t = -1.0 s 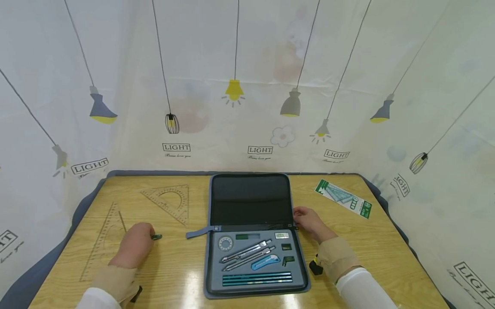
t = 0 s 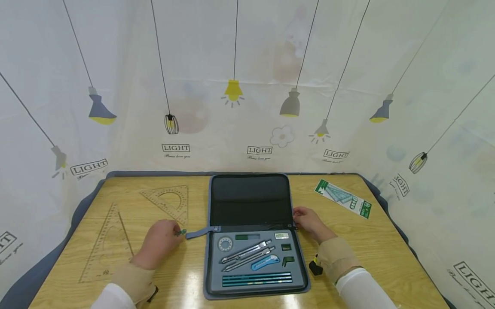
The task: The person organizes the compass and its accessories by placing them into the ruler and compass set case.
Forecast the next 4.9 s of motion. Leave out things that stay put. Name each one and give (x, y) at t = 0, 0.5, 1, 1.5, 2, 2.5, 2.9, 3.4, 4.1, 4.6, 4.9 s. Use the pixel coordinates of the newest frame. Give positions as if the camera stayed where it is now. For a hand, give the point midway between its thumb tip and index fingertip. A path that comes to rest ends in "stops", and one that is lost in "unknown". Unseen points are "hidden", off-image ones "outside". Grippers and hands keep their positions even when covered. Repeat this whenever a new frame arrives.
small green lead case: (182, 232) (225, 231) (240, 233) (255, 234) (257, 236) (258, 237) (258, 237) (257, 237) (253, 236) stops
left hand: (184, 233) (225, 231) (248, 234) (254, 232) (254, 231) (257, 231) (257, 230) (255, 230) (188, 222) (127, 244) (120, 254)

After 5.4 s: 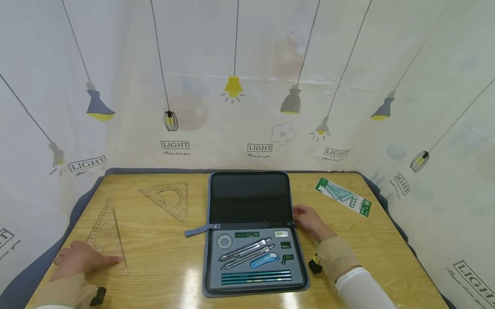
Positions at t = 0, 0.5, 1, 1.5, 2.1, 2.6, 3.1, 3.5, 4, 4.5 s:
long clear 30-60 set square: (102, 243) (102, 242) (103, 240) (111, 239) (116, 235) (132, 215) (158, 200) (185, 190) (220, 186) (231, 177)
left hand: (107, 249) (102, 248) (102, 246) (103, 240) (109, 233) (127, 218) (151, 200) (174, 194) (205, 188) (224, 186)

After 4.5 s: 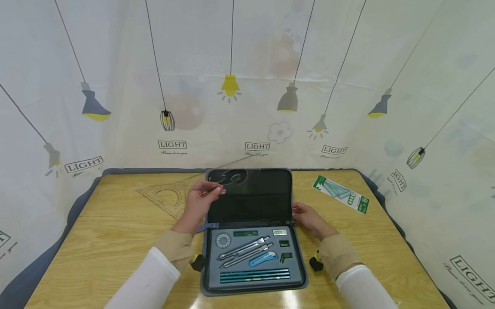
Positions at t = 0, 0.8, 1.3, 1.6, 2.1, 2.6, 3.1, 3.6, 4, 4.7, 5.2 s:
long clear 30-60 set square: (229, 176) (245, 180) (246, 179) (247, 179) (246, 181) (254, 183) (262, 180) stops
left hand: (221, 185) (237, 184) (224, 172) (217, 169) (215, 180) (223, 181) (231, 183) (230, 186) stops

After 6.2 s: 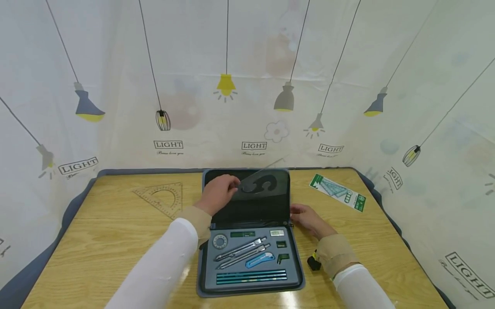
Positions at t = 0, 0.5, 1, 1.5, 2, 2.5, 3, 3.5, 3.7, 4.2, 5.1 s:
long clear 30-60 set square: (261, 183) (262, 176) (263, 161) (266, 161) (257, 174) (258, 184) (260, 197) (260, 200) (260, 199) (260, 199) (258, 193)
left hand: (240, 185) (238, 178) (238, 178) (244, 178) (235, 185) (236, 191) (237, 196) (237, 196) (237, 196) (239, 196) (241, 192)

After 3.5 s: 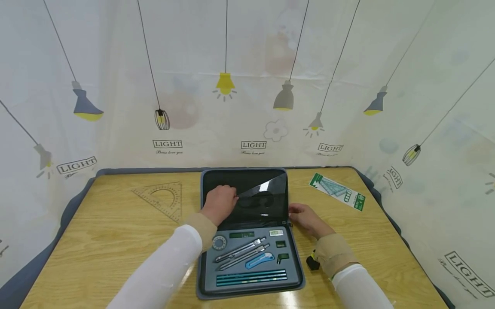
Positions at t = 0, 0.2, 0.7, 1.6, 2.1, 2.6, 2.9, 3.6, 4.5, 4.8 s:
long clear 30-60 set square: (260, 199) (260, 198) (260, 198) (258, 192) (257, 189) (257, 191) (258, 200) (260, 206) stops
left hand: (237, 196) (237, 196) (238, 195) (241, 191) (240, 188) (239, 192) (240, 197) (245, 203) (179, 200) (175, 212)

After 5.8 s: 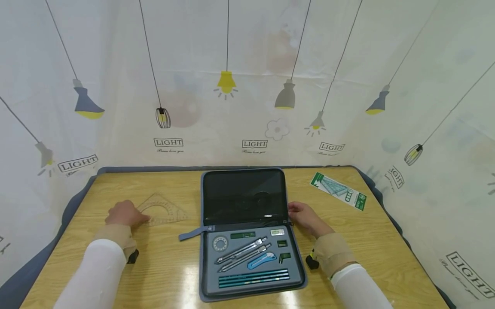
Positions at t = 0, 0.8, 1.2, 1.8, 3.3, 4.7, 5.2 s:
clear set square with protractor: (156, 211) (156, 216) (160, 215) (156, 218) (148, 201) (228, 177) (251, 181)
left hand: (147, 214) (144, 215) (158, 201) (155, 203) (146, 178) (226, 159) (246, 162)

